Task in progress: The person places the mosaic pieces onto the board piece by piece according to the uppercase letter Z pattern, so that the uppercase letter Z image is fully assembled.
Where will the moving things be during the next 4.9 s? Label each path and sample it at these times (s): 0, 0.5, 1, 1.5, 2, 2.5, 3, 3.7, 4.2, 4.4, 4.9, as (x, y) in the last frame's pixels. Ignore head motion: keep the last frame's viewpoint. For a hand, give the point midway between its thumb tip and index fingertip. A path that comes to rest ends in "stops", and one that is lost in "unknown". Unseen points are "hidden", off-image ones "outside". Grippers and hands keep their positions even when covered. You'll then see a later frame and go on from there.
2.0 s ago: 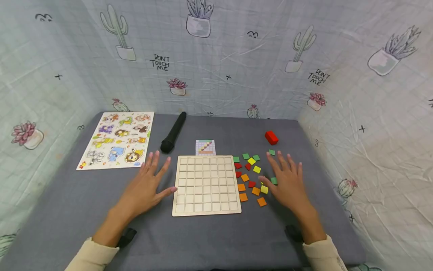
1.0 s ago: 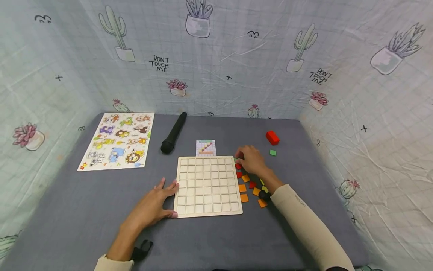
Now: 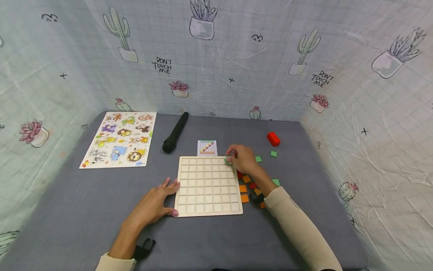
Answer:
green square mosaic tile: (227, 160) (199, 161) (192, 162) stops
green square mosaic tile: (247, 158) (247, 158) (247, 158) (247, 158) (246, 157) (243, 158) (223, 158) (202, 161) stops
right hand: (224, 158) (198, 160) (191, 161) (211, 158) (243, 157) (242, 158) (220, 156) (201, 160) (200, 161) (207, 160) (240, 159)

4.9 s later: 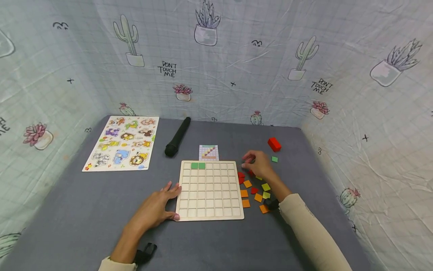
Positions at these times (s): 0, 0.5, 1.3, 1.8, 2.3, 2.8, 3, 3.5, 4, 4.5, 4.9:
green square mosaic tile: (259, 164) (259, 164) (243, 161) (218, 163) (209, 166) stops
green square mosaic tile: (275, 159) (275, 159) (275, 159) (275, 159) (275, 159) (275, 159) (275, 159) (274, 159) (274, 159) (269, 163) (249, 162)
right hand: (241, 163) (258, 164) (242, 160) (217, 162) (208, 165) (219, 163) (230, 160) (261, 159) (271, 158) (268, 163) (249, 162)

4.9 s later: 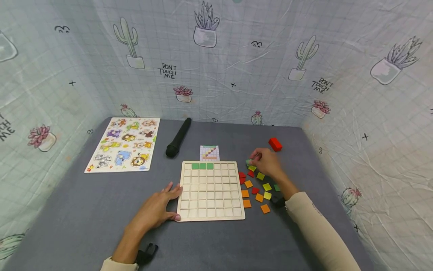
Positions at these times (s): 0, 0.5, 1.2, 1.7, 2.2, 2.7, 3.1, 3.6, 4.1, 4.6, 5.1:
green square mosaic tile: (249, 162) (223, 164) (217, 167) stops
green square mosaic tile: (277, 187) (277, 187) (277, 187) (277, 187) (277, 187) (276, 188) (270, 187) (246, 174) (228, 166) (223, 166) (224, 166)
right hand: (249, 162) (223, 163) (218, 166) (241, 167) (269, 180) (274, 190) (268, 187) (247, 174) (228, 166) (224, 166) (238, 172)

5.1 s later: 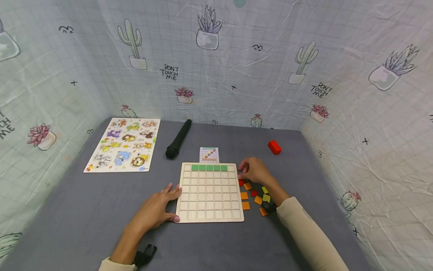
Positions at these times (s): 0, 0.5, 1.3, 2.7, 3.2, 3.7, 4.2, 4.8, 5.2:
red quarter-circle mosaic tile: (241, 177) (241, 176) (225, 174) stops
yellow square mosaic tile: hidden hidden hidden (251, 170) (249, 170) (236, 172) (221, 174) (217, 175) (217, 175)
right hand: (238, 174) (240, 177) (224, 174) (253, 171) (248, 171) (234, 169) (221, 173) (217, 173) (229, 170)

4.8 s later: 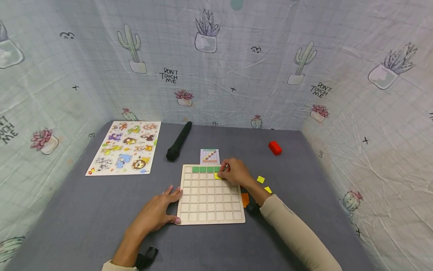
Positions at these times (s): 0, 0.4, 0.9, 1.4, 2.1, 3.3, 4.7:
red quarter-circle mosaic tile: (250, 177) (250, 177) (250, 177) (249, 179) (241, 179) (218, 183) (217, 183)
right hand: (218, 174) (229, 171) (243, 177) (246, 180) (240, 178) (217, 183) (259, 182)

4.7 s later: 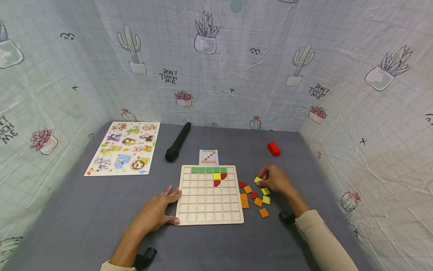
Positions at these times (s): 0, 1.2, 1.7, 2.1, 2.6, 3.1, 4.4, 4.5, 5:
yellow square mosaic tile: (258, 180) (225, 177) (210, 182) stops
red quarter-circle mosaic tile: (242, 184) hidden hidden hidden hidden (242, 184) (222, 188) (218, 188) (210, 191)
right hand: (257, 182) (224, 177) (210, 182) (209, 183) (226, 178) (240, 185) (221, 187) (218, 188) (209, 190)

